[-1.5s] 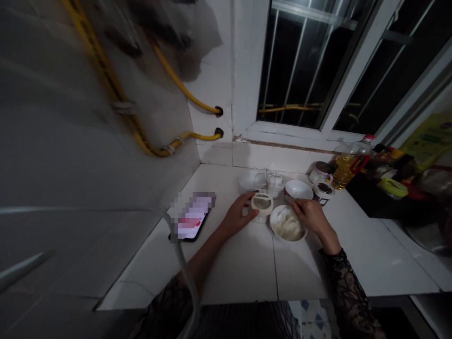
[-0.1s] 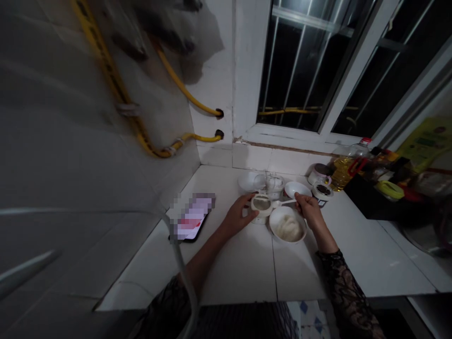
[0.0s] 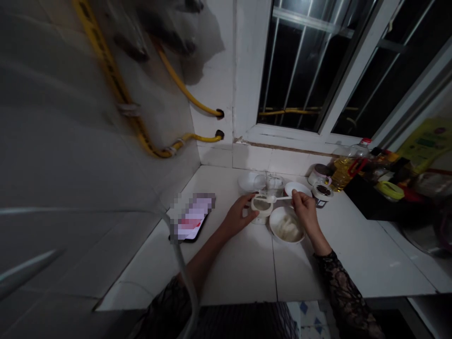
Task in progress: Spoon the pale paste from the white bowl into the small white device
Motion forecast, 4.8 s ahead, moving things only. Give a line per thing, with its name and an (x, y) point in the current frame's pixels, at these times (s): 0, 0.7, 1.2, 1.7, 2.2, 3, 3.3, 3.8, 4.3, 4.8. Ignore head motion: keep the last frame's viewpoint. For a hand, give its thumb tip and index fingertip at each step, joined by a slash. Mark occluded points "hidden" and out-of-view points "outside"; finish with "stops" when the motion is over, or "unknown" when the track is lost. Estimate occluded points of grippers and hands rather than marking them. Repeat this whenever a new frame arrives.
small white plastic spoon: (280, 199) (294, 211) (290, 217) (292, 216) (284, 202) (286, 218) (285, 220) (292, 213) (291, 211) (278, 195)
right hand: (291, 191)/(293, 206) (302, 201)/(311, 214) (291, 207)/(299, 219) (298, 203)/(305, 215) (295, 191)/(297, 206) (287, 210)/(298, 220) (287, 210)/(299, 221) (296, 201)/(303, 214) (297, 200)/(304, 210) (291, 190)/(291, 204)

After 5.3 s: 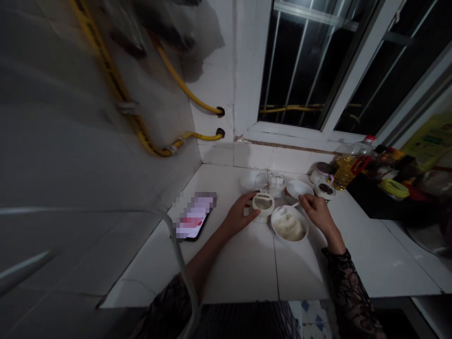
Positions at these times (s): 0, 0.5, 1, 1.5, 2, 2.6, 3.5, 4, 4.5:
small white plastic spoon: (291, 206) (289, 219) (289, 217) (293, 212) (290, 202) (288, 200) (292, 214) stops
right hand: (297, 197)/(305, 210) (289, 206)/(300, 218) (292, 203)/(303, 215) (297, 198)/(305, 212) (298, 191)/(303, 205) (300, 193)/(305, 208) (297, 202)/(308, 213) stops

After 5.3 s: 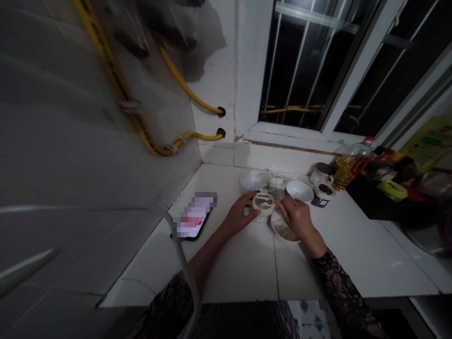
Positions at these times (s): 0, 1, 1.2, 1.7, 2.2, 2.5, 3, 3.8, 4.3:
small white plastic spoon: (270, 205) (290, 216) (292, 215) (291, 208) (270, 204) (288, 201) (286, 220) (294, 211) (291, 205)
right hand: (277, 203)/(279, 210) (289, 204)/(300, 217) (293, 201)/(301, 215) (296, 197)/(303, 209) (279, 200)/(282, 210) (300, 194)/(303, 208) (287, 211)/(299, 221) (300, 198)/(307, 211) (297, 195)/(302, 208)

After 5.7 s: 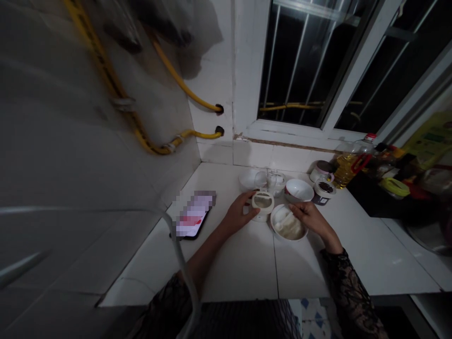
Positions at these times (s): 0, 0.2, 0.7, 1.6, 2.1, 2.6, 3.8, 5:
small white plastic spoon: (287, 217) (290, 215) (292, 209) (287, 199) (287, 219) (291, 216) (271, 201) (292, 217)
right hand: (287, 206)/(301, 218) (291, 202)/(303, 215) (297, 197)/(305, 211) (301, 192)/(304, 207) (288, 209)/(301, 220) (293, 202)/(304, 215) (282, 197)/(284, 207) (295, 203)/(308, 215)

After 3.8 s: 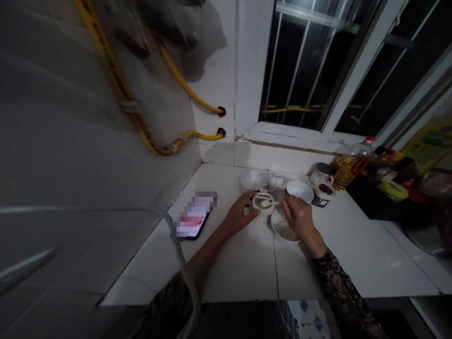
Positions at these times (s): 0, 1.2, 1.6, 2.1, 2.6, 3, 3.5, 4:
small white plastic spoon: (272, 202) (292, 218) (294, 213) (283, 198) (288, 202) (285, 220) (293, 215) (292, 212)
right hand: (282, 199)/(284, 208) (296, 204)/(308, 216) (298, 201)/(307, 214) (295, 190)/(296, 206) (299, 196)/(301, 210) (287, 211)/(296, 223) (296, 202)/(307, 214) (298, 200)/(307, 213)

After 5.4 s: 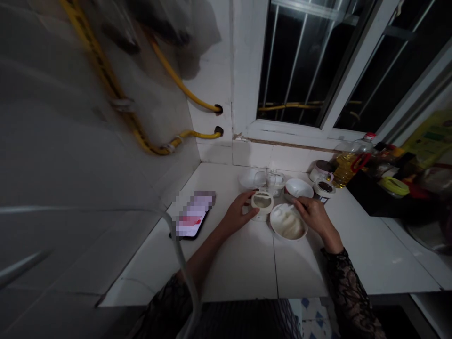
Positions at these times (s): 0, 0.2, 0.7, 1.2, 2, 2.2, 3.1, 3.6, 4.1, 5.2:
small white plastic spoon: (288, 212) (287, 214) (286, 218) (292, 210) (274, 199) (289, 201) (287, 218) (291, 216) (292, 213) (267, 201)
right hand: (293, 200)/(297, 212) (290, 202)/(294, 212) (289, 204)/(303, 216) (296, 198)/(305, 211) (285, 197)/(286, 206) (300, 194)/(305, 209) (289, 211)/(304, 221) (294, 203)/(307, 216) (296, 200)/(306, 213) (275, 199)/(280, 208)

